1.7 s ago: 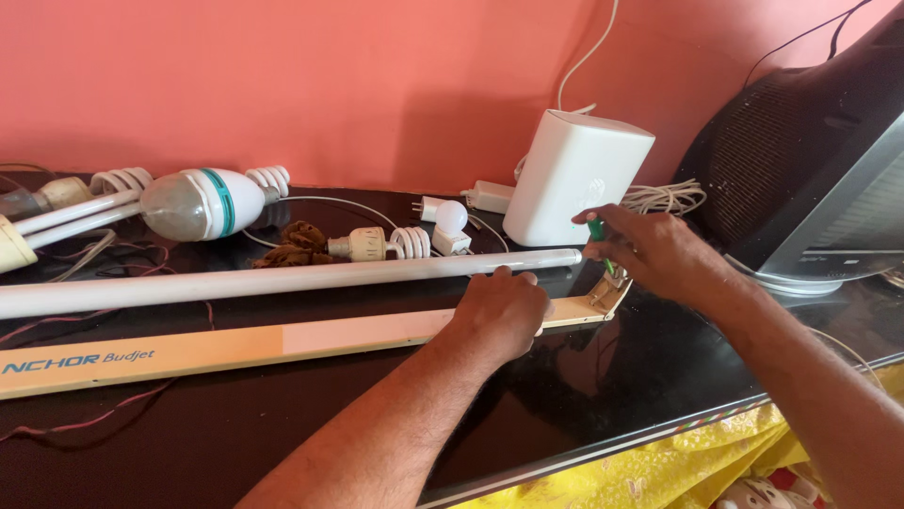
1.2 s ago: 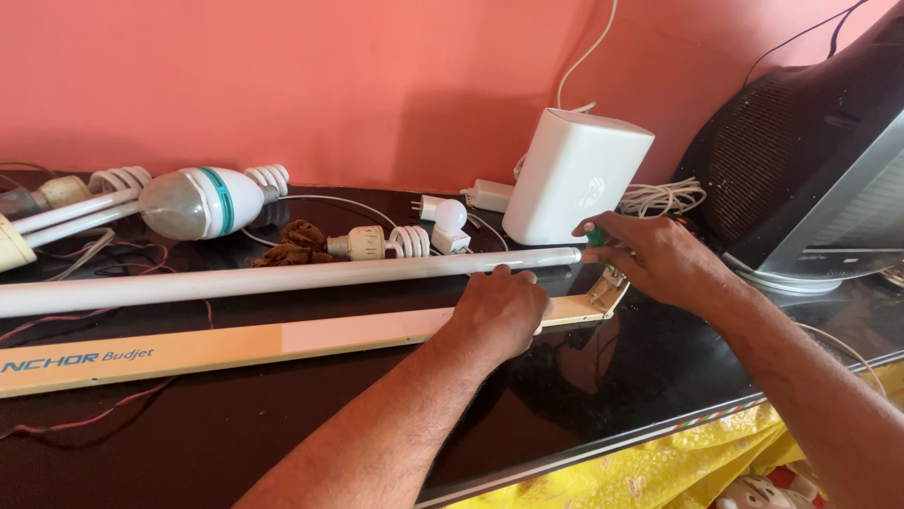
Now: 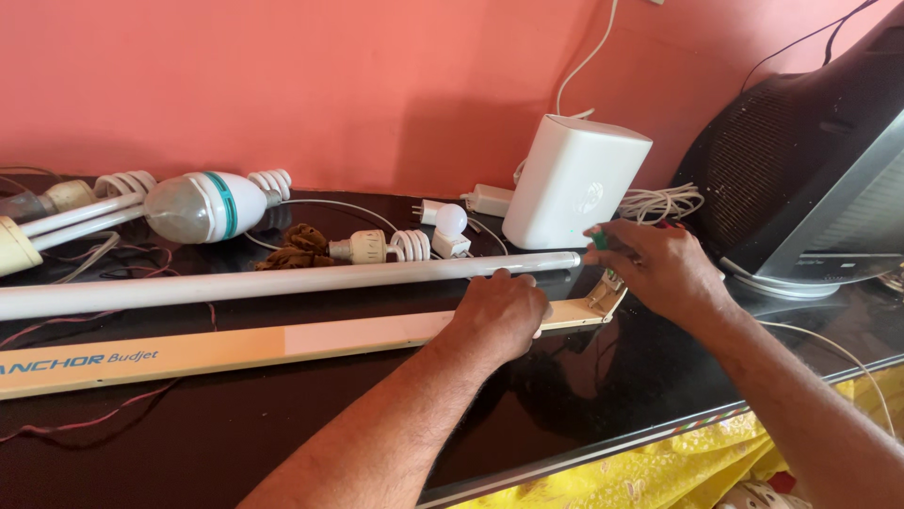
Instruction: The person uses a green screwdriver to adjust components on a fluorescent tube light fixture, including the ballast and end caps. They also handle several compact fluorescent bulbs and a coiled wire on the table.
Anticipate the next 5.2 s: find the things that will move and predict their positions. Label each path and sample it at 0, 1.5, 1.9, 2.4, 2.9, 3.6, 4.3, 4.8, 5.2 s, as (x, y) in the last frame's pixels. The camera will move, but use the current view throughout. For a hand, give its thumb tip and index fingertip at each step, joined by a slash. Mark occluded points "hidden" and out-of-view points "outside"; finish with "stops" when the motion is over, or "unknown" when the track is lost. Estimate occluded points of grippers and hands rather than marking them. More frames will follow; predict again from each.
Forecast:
green screwdriver: (603, 242) (616, 220) (629, 223) (629, 218) (593, 238) (600, 285) (582, 284) (573, 325) (560, 338)
cream tube light fixture with ballast: (268, 344) (267, 343) (267, 344) (263, 343) (260, 344) (179, 361) (53, 375) outside outside
left hand: (519, 328)/(528, 323) (516, 327)/(531, 320) (516, 327)/(531, 320) (514, 328)/(529, 319) (520, 327)/(534, 317) (549, 351)/(503, 303) (495, 350)/(456, 320) (372, 365)/(352, 330) (399, 365)/(374, 333)
right hand: (596, 257)/(594, 230) (605, 225)/(609, 198) (625, 223)/(623, 197) (621, 223)/(626, 200) (582, 252)/(588, 225) (586, 289)/(579, 262) (564, 291)/(559, 266) (527, 334)/(525, 302) (515, 347)/(514, 313)

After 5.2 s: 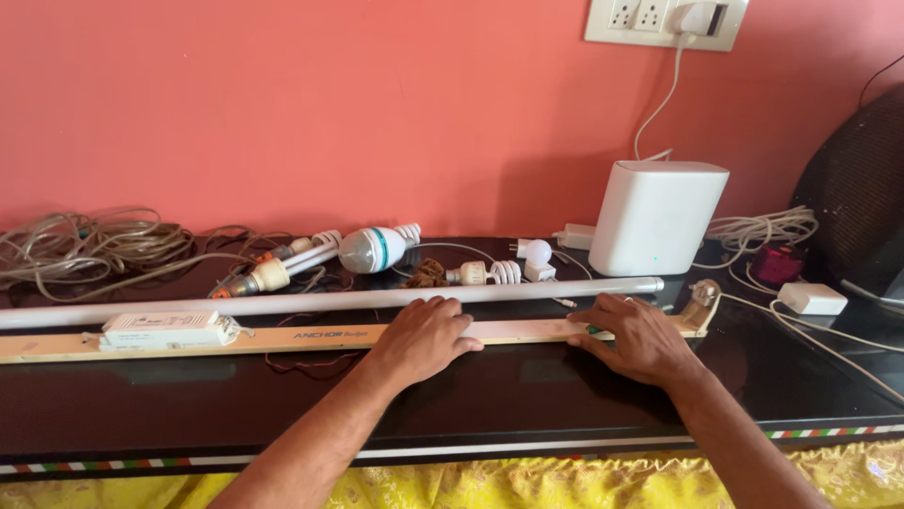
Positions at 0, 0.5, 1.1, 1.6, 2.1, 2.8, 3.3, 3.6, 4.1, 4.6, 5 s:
green screwdriver: (595, 329) (600, 330) hidden hidden hidden hidden (649, 314) stops
left hand: (479, 348)/(464, 327) (457, 349)/(440, 327) (470, 348)/(448, 332) (470, 352)/(448, 337) (467, 351)/(446, 338) (470, 353)/(453, 334) (472, 362)/(457, 326) (475, 361)/(461, 325) (468, 353)/(465, 323) (425, 276)/(416, 270) (428, 282)/(418, 276)
right hand: (571, 342)/(575, 317) (574, 338)/(577, 314) (586, 315)/(588, 289) (650, 270)/(649, 257) (643, 291)/(642, 275) (599, 316)/(593, 313) (510, 352)/(505, 318) (517, 353)/(511, 319) (535, 347)/(528, 317) (545, 320)/(542, 311) (551, 312)/(549, 311)

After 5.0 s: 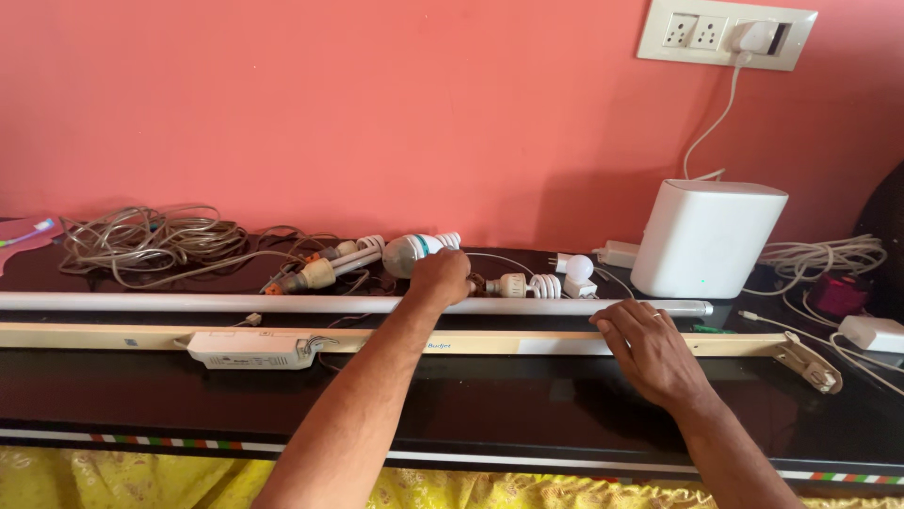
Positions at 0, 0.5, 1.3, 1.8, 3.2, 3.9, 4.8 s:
brown cloth rag: (475, 283) (483, 269) (538, 333) (534, 334) (521, 351) (465, 352) (488, 352)
left hand: (470, 286)/(460, 279) (474, 263)/(476, 254) (452, 351)/(445, 326) (449, 354)/(465, 335) (432, 366)/(425, 344) (432, 368)/(423, 341) (434, 367)/(417, 278)
right hand: (604, 323)/(600, 322) (590, 331)/(591, 312) (548, 334)/(541, 315) (545, 336)/(538, 318) (528, 362)/(517, 348) (478, 360)/(466, 348) (505, 366)/(491, 360)

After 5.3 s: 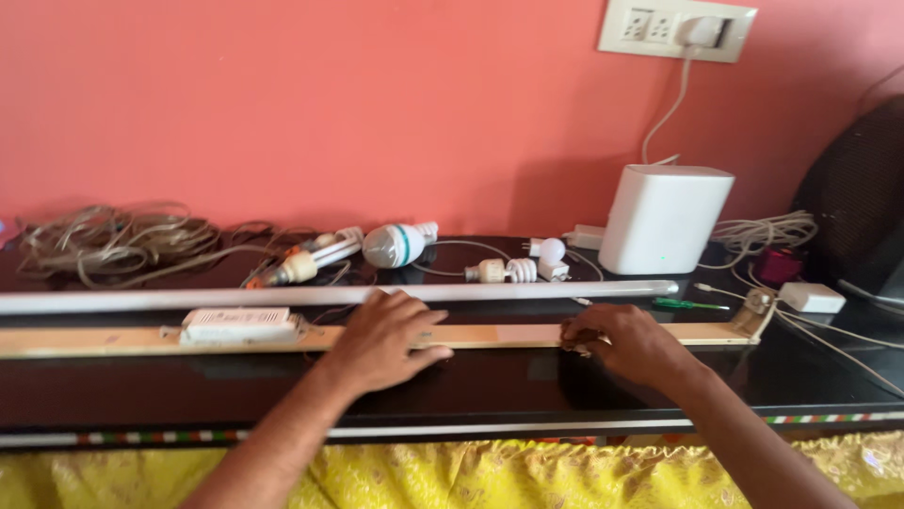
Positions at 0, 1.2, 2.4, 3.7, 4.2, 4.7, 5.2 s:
cream tube light fixture with ballast: (251, 336) (302, 340) (293, 339) (299, 337) (318, 341) stops
brown cloth rag: (573, 335) (695, 337) (637, 334) (681, 329) (738, 313) (651, 321) (703, 322)
left hand: (446, 355)/(436, 318) (536, 350)/(538, 333) (536, 347)/(541, 331) (531, 345)/(540, 329) (534, 345)/(537, 330) (541, 348)/(541, 327) (542, 347)/(543, 326)
right hand: (583, 344)/(571, 336) (698, 337)/(688, 329) (642, 351)/(637, 334) (680, 341)/(681, 327) (727, 317)/(724, 303) (654, 325)/(647, 320) (703, 324)/(693, 319)

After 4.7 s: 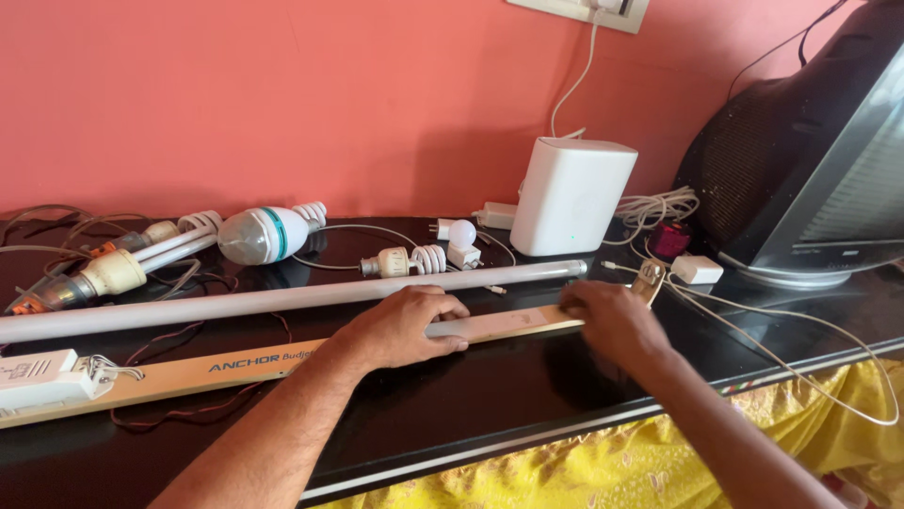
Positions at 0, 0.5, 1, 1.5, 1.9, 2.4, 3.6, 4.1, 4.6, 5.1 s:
cream tube light fixture with ballast: (162, 380) (156, 380) (165, 379) (143, 379) (145, 382) (154, 381) (72, 391) (16, 398) (17, 403) (23, 403)
brown cloth rag: (571, 304) (617, 299) (601, 297) (585, 294) (615, 299) (631, 299) (454, 310) (449, 307) (454, 319) (403, 332)
left hand: (462, 349)/(460, 324) (462, 348)/(462, 322) (464, 350)/(464, 322) (461, 349)/(461, 321) (462, 350)/(462, 323) (461, 349)/(461, 321) (463, 364)/(451, 293) (450, 330)/(450, 287) (461, 337)/(454, 323) (401, 342)/(403, 337)
right hand: (574, 308)/(566, 303) (618, 301)/(608, 297) (535, 327)/(500, 317) (594, 305)/(583, 295) (611, 303)/(606, 294) (621, 307)/(617, 297) (443, 314)/(451, 292) (473, 298)/(472, 288) (469, 302)/(468, 291) (454, 320)/(453, 314)

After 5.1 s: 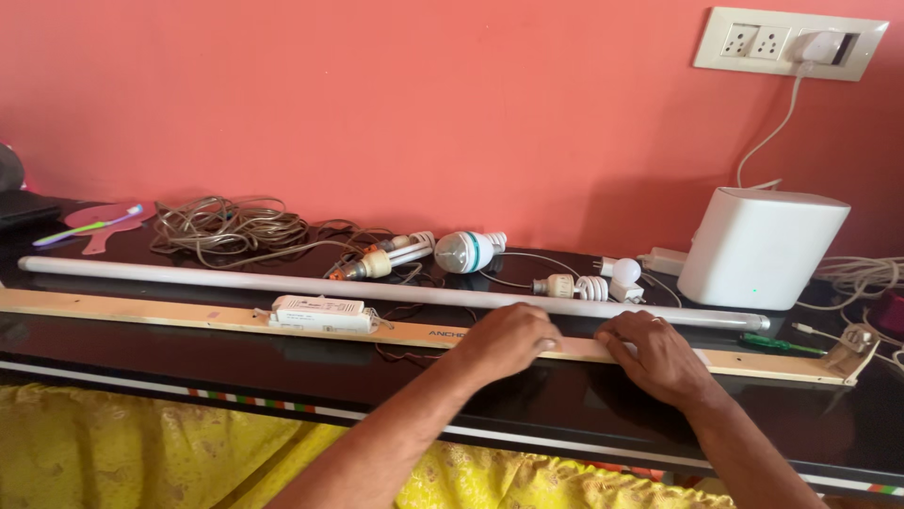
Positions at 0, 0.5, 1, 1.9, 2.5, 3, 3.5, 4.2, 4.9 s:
cream tube light fixture with ballast: (332, 325) (332, 331) (344, 328) (355, 329) (340, 331) (345, 333) (358, 335) (362, 338) (440, 342)
brown cloth rag: (557, 337) (508, 337) (457, 336) (461, 344) (538, 357) (471, 344) (329, 297) (342, 305) (415, 320)
left hand: (553, 346)/(556, 343) (456, 360)/(464, 341) (458, 387)/(460, 345) (462, 381)/(469, 354) (520, 357)/(536, 360) (456, 356)/(473, 353) (336, 300)/(335, 282) (348, 312)/(347, 295) (417, 327)/(416, 308)
right hand: (603, 338)/(603, 333) (597, 366)/(598, 345) (604, 364)/(601, 339) (515, 269)/(512, 262) (545, 241)/(554, 252) (478, 304)/(490, 305) (469, 321)/(482, 321) (451, 354)/(455, 328) (441, 356)/(439, 314)

